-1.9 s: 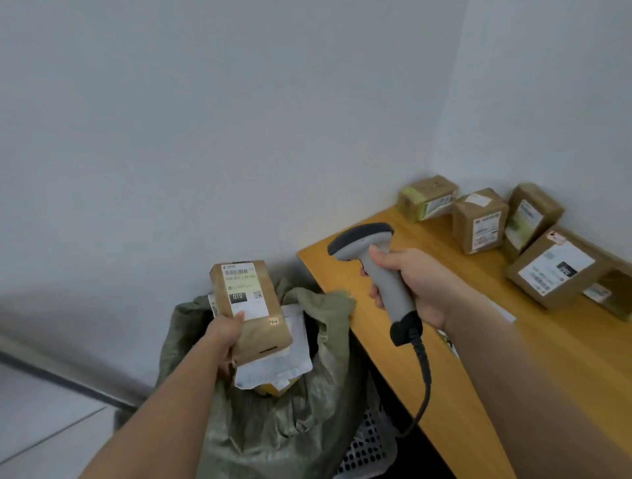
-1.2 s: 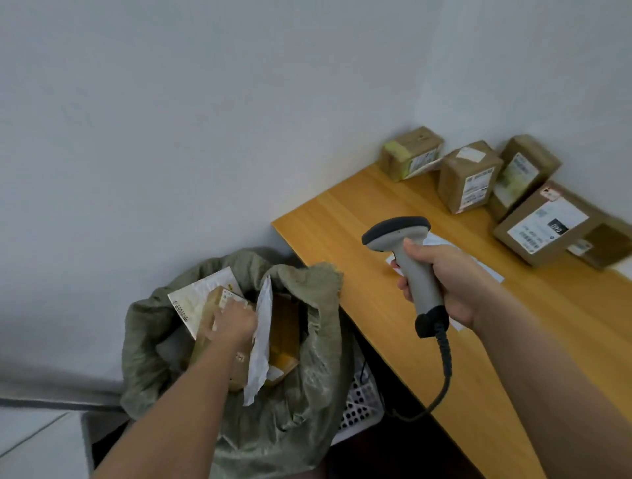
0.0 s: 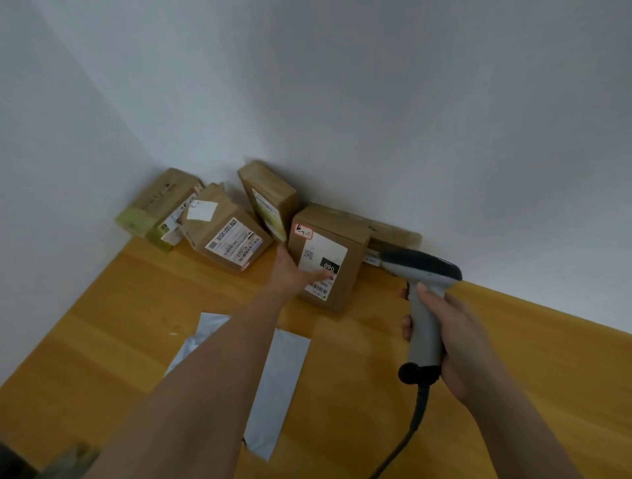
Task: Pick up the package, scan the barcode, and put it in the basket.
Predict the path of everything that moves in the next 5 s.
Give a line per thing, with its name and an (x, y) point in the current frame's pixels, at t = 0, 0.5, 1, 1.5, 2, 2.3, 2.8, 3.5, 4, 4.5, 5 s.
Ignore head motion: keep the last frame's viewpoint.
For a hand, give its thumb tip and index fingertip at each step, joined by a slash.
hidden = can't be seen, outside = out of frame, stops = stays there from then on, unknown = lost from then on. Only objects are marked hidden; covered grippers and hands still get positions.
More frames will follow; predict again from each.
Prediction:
gray handheld barcode scanner: (426, 301) (426, 314) (459, 321) (427, 344) outside outside outside hidden hidden hidden outside
flat cardboard box with red sticker: (327, 260) (356, 281) (363, 288) (294, 299) outside outside outside outside outside outside outside
left hand: (334, 276)/(296, 247) (320, 289)/(289, 261) (353, 290)/(357, 244) (268, 286)/(247, 276) outside/(74, 446) outside outside outside outside outside outside
right hand: (414, 283)/(403, 287) (414, 291)/(406, 297) (449, 296)/(439, 302) (409, 322)/(406, 323) outside/(271, 430) outside unknown

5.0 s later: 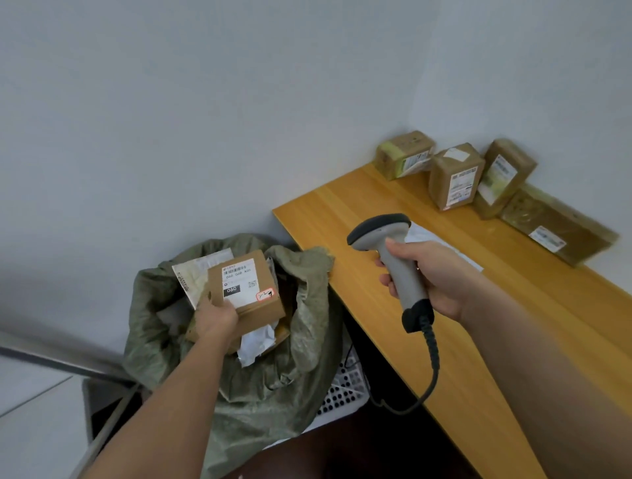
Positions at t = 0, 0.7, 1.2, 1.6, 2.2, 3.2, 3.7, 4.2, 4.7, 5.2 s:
gray handheld barcode scanner: (397, 263) (567, 225) (591, 230) (583, 238) (566, 222) (508, 260) (524, 250) (530, 245) (523, 237) (386, 245)
flat cardboard box with red sticker: (246, 290) (255, 281) stops
light gray plastic mailer: (434, 242) (434, 242) (434, 242) (443, 247) (443, 219) (416, 262) (414, 265) (415, 264) (419, 254) (276, 244)
left hand: (224, 302)/(210, 294) (381, 233)/(369, 219) (419, 286)/(441, 268) (428, 274)/(432, 269) (408, 233)/(411, 226) (392, 292)/(384, 294) (396, 301)/(378, 302) (396, 299)/(381, 301) (387, 270)/(390, 264) (244, 265)/(247, 254)
right hand: (381, 241)/(376, 252) (564, 199)/(543, 213) (590, 210)/(569, 221) (580, 220)/(566, 227) (567, 201)/(544, 213) (494, 242)/(490, 259) (507, 234)/(504, 250) (510, 228)/(507, 244) (506, 212)/(496, 227) (366, 227)/(363, 240)

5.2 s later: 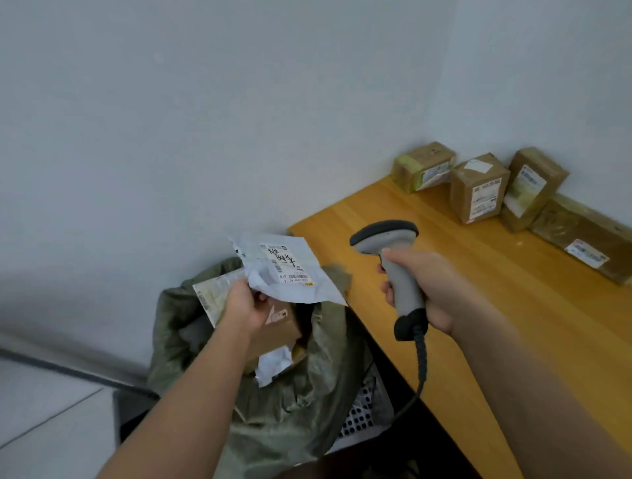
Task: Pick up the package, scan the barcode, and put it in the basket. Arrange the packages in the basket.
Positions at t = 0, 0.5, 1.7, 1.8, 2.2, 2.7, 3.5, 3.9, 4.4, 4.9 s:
gray handheld barcode scanner: (399, 270) (336, 293) (327, 296) (326, 300) (328, 240) (308, 209) (382, 269) (411, 292) (515, 262) (591, 237)
light gray plastic mailer: (286, 269) (234, 323) (280, 311) stops
green woven sack: (262, 375) (262, 375) (261, 365) (259, 364) (246, 360) (233, 355) (256, 353) (278, 335) (222, 297) (222, 297)
left hand: (259, 286)/(261, 275) (228, 328)/(234, 329) (182, 325)/(132, 338) (181, 334)/(153, 340) (138, 299)/(143, 302) (113, 276)/(120, 279) (236, 289)/(243, 292) (296, 267)/(300, 246) (375, 217)/(376, 211) (482, 191)/(479, 162)
right hand: (378, 251)/(375, 264) (310, 279)/(313, 288) (303, 307)/(314, 300) (303, 306)/(316, 299) (310, 241)/(319, 231) (289, 219)/(296, 211) (359, 259)/(374, 258) (385, 281)/(402, 281) (494, 244)/(507, 250) (582, 220)/(583, 228)

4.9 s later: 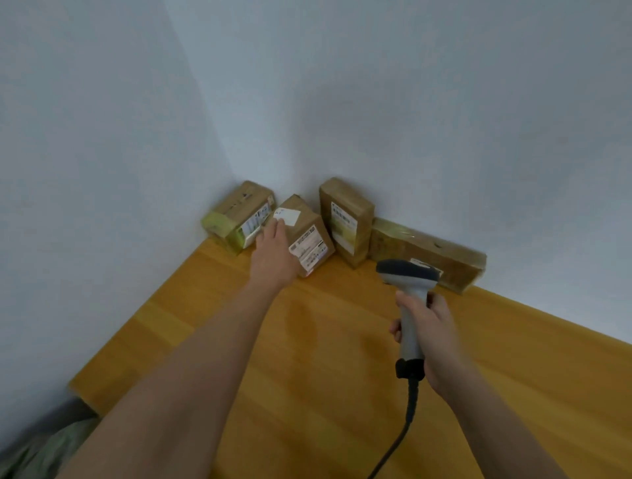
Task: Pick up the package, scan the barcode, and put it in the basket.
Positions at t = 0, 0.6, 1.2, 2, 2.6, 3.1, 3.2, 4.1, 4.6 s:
gray handheld barcode scanner: (411, 306) (432, 320) (392, 424) outside outside (443, 453) outside (527, 472) (451, 448)
thick cardboard box with white sticker and blue-marked label: (302, 235) (313, 262) (296, 374) (309, 408) (251, 420) (274, 415) (303, 413) outside (234, 466)
left hand: (294, 254)/(279, 217) (326, 265)/(311, 238) (237, 350)/(249, 355) outside/(301, 443) (265, 466)/(240, 449) (317, 466)/(265, 416) (357, 461)/(304, 412) outside outside/(231, 466)
right hand: (394, 290)/(401, 290) (416, 306)/(422, 304) (354, 408)/(382, 385) (412, 476)/(425, 444) outside (396, 462)/(404, 401) outside/(398, 398) outside/(430, 434) (420, 428)/(407, 405)

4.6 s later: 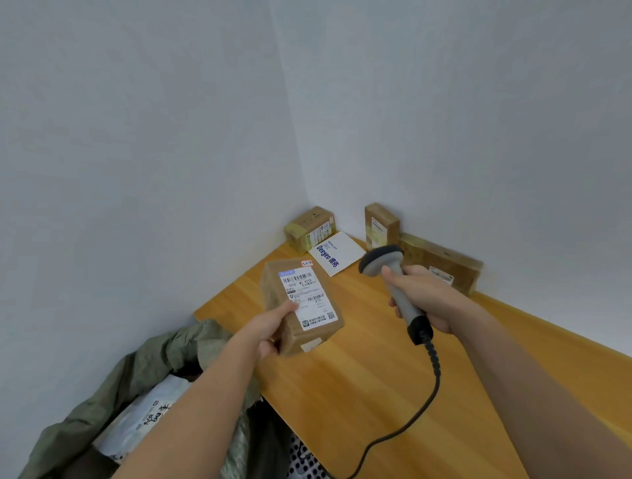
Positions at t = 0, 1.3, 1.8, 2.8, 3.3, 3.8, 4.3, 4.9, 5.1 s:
gray handheld barcode scanner: (397, 286) (382, 261) (331, 294) (290, 313) (415, 265) (485, 267) (476, 274) (447, 282) (431, 292)
thick cardboard box with white sticker and blue-marked label: (301, 305) (284, 311) (225, 318) (187, 375) (181, 375) stops
flat taped cardboard box with yellowish label: (382, 225) (382, 225) (382, 225) (382, 225) (382, 225) (382, 225) (377, 231) (355, 292) (355, 297)
left hand: (304, 308)/(297, 315) (291, 308)/(285, 321) (224, 319)/(226, 334) (169, 376)/(166, 375) (278, 286)/(275, 272) (381, 243)/(390, 219) (377, 238)/(388, 229) (343, 292)/(334, 299) (331, 299)/(328, 309)
right hand: (381, 266)/(382, 275) (361, 234)/(358, 256) (302, 274)/(312, 297) (270, 302)/(276, 312) (401, 252)/(403, 259) (472, 255)/(470, 261) (465, 263)/(462, 267) (434, 268)/(433, 274) (417, 279)/(420, 283)

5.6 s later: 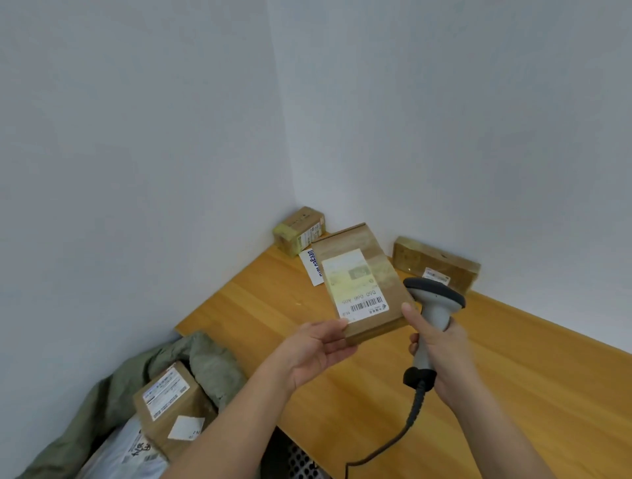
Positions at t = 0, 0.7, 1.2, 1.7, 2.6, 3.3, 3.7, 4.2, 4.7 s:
gray handheld barcode scanner: (431, 324) (446, 287) (428, 300) (403, 287) (407, 281) (247, 344) (244, 345) (351, 321) (511, 282)
flat taped cardboard box with yellowish label: (360, 282) (401, 342) (318, 318) (299, 320) (291, 326) (93, 467) outside (108, 461) hidden
left hand: (348, 327)/(353, 326) (368, 355)/(374, 320) (314, 340)/(307, 334) (301, 339)/(297, 336) (294, 346)/(285, 343) (74, 471)/(86, 475) (60, 477)/outside (211, 334)/(203, 323) (374, 280)/(374, 264)
right hand: (402, 304)/(412, 314) (418, 316)/(427, 278) (415, 278)/(407, 295) (384, 262)/(374, 284) (391, 252)/(376, 275) (212, 331)/(223, 351) (211, 335)/(224, 350) (326, 306)/(329, 316) (493, 269)/(488, 276)

